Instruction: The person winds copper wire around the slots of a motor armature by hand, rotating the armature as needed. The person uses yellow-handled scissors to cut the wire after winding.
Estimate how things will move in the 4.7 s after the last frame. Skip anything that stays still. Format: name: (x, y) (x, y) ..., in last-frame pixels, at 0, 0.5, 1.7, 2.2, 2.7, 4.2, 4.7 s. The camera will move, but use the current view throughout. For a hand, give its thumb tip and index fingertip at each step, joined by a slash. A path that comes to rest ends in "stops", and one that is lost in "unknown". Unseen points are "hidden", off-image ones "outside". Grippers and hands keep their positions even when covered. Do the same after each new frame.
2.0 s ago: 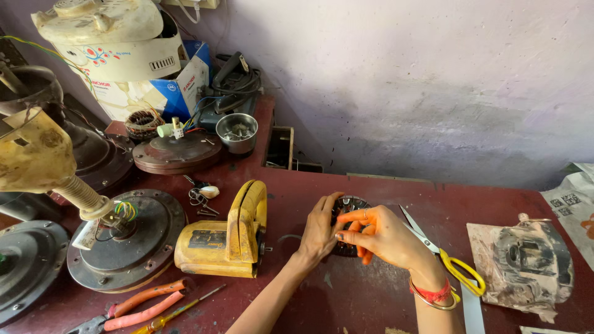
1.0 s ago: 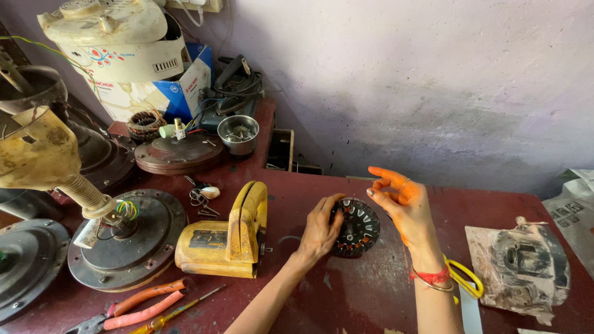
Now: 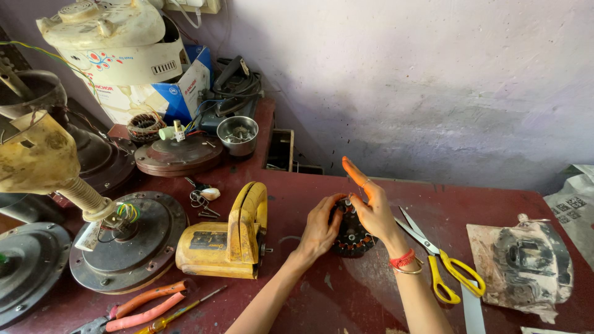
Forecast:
thin copper wire: (350, 186) hidden hidden hidden hidden (386, 228) (385, 239)
left hand: (340, 209)/(342, 194) (339, 209)/(342, 193) (340, 208)/(342, 207) (338, 209)/(343, 204) (344, 209)/(347, 202) (342, 208)/(345, 193) (341, 207)/(341, 188)
right hand: (354, 197)/(345, 162) (355, 193)/(345, 172) (369, 215)/(362, 211) (362, 243)/(355, 239) (372, 247)/(359, 244) (371, 192)/(357, 189) (364, 190)/(352, 173)

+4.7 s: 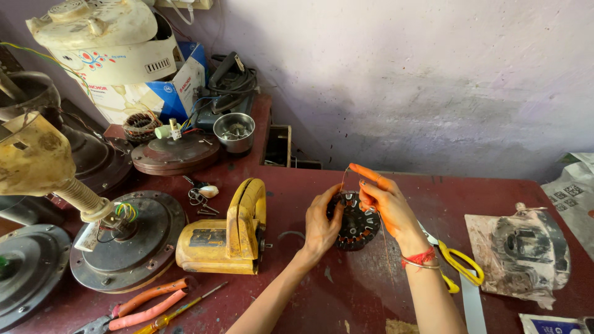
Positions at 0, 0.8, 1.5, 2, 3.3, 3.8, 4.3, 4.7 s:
thin copper wire: (383, 232) (380, 241) (379, 245) (381, 242) (383, 233) (384, 241) hidden hidden
left hand: (340, 202)/(339, 183) (347, 204)/(347, 185) (353, 218)/(349, 186) (349, 209)/(349, 187) (345, 213)/(344, 206) (346, 212)/(343, 207) (345, 213)/(344, 205) (346, 213)/(343, 196)
right hand: (362, 184)/(350, 167) (360, 186)/(349, 168) (364, 185)/(357, 168) (366, 185)/(358, 169) (369, 193)/(352, 188) (371, 202)/(363, 198) (363, 230)/(356, 229) (368, 240)/(352, 233)

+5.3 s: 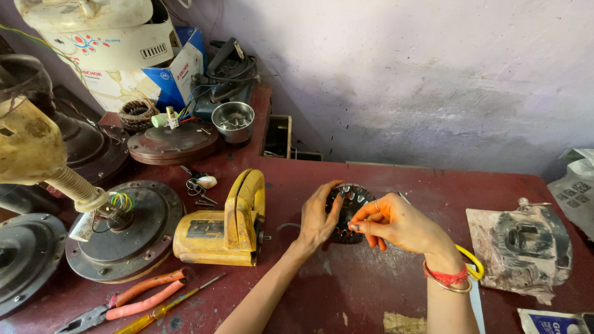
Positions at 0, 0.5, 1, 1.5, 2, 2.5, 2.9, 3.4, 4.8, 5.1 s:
thin copper wire: hidden (387, 218) (377, 235) (380, 237) (385, 241) (384, 241) (396, 246) (406, 252) hidden hidden
left hand: (341, 194)/(339, 180) (341, 196)/(339, 180) (343, 196)/(341, 176) (343, 195)/(343, 178) (345, 196)/(343, 178) (343, 195)/(339, 175) (343, 197)/(340, 189) (343, 196)/(342, 195) (343, 197)/(343, 198) (342, 197)/(340, 194)
right hand: (357, 226)/(351, 230) (381, 171)/(368, 168) (362, 178)/(353, 155) (358, 182)/(350, 163) (358, 188)/(349, 164) (355, 187)/(347, 165) (360, 189)/(348, 169) (372, 201)/(355, 197) (365, 201)/(349, 197) (361, 210)/(346, 207)

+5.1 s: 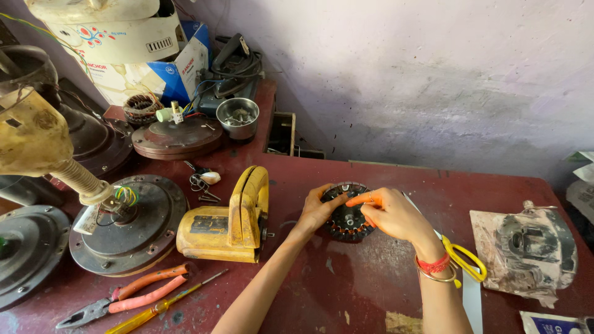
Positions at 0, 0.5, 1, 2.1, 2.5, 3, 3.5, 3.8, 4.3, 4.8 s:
thin copper wire: hidden hidden hidden (348, 210) (357, 202) (410, 171) (354, 207) (351, 198) (347, 183) (345, 177)
left hand: (347, 195)/(345, 193) (345, 195)/(345, 196) (349, 197)/(342, 189) (337, 193)/(341, 180) (336, 193)/(344, 179) (340, 193)/(349, 178) (337, 193)/(344, 180) (341, 196)/(342, 179) (343, 192)/(344, 178) (339, 194)/(338, 170)
right hand: (366, 209)/(351, 205) (370, 212)/(354, 205) (370, 218)/(355, 212) (359, 227)/(351, 228) (389, 220)/(364, 222) (514, 193)/(465, 161) (394, 209)/(396, 153) (338, 207)/(332, 199) (353, 182)/(350, 177) (351, 175)/(352, 169)

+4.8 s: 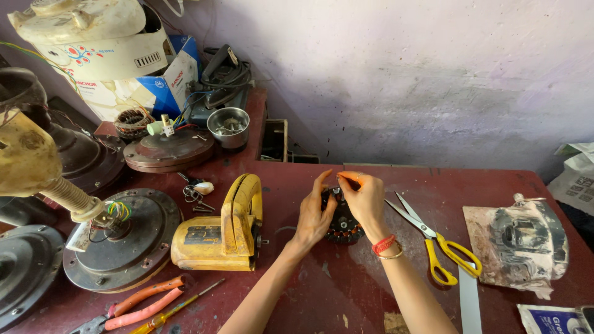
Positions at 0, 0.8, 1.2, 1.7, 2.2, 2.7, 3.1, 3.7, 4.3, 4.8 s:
thin copper wire: (336, 180) (338, 181) (342, 186) (356, 186) (355, 186) (352, 184) (350, 184) (348, 195) (354, 214) (347, 205)
left hand: (330, 197)/(328, 173) (333, 196)/(331, 182) (334, 197)/(337, 195) (335, 198)/(336, 200) (336, 197)/(338, 202) (336, 199)/(339, 200) (336, 198)/(340, 200) (337, 197)/(339, 200) (333, 197)/(339, 192) (346, 210)/(334, 187)
right hand: (342, 177)/(343, 172) (342, 178)/(343, 176) (345, 179)/(350, 180) (362, 185)/(359, 180) (361, 184)/(360, 181) (356, 179)/(356, 176) (352, 180)/(352, 177) (353, 194)/(352, 191) (360, 213)/(361, 209) (353, 207)/(353, 203)

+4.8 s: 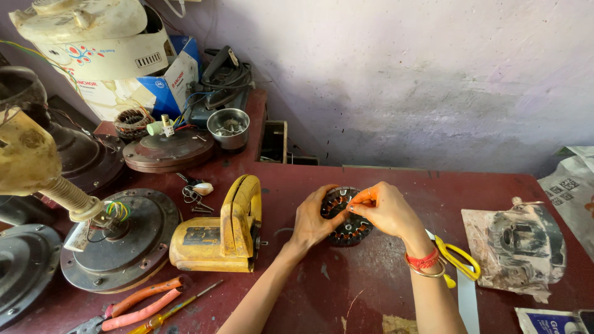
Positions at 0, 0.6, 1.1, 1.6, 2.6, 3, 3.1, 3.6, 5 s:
thin copper wire: (347, 207) (343, 201) (373, 236) (373, 249) (372, 251) (365, 259) (365, 259) (355, 285) (375, 237)
left hand: (346, 212)/(334, 189) (330, 198)/(336, 181) (332, 200)/(328, 172) (333, 199)/(338, 182) (334, 202)/(337, 191) (333, 203)/(337, 187) (333, 201)/(338, 191) (330, 199)/(337, 201) (335, 197)/(332, 180)
right hand: (353, 208)/(353, 205) (350, 201)/(346, 198) (356, 170)/(345, 164) (350, 173)/(342, 164) (356, 191)/(354, 186) (353, 196)/(350, 192) (353, 196)/(350, 194) (349, 215)/(349, 213) (353, 192)/(344, 194)

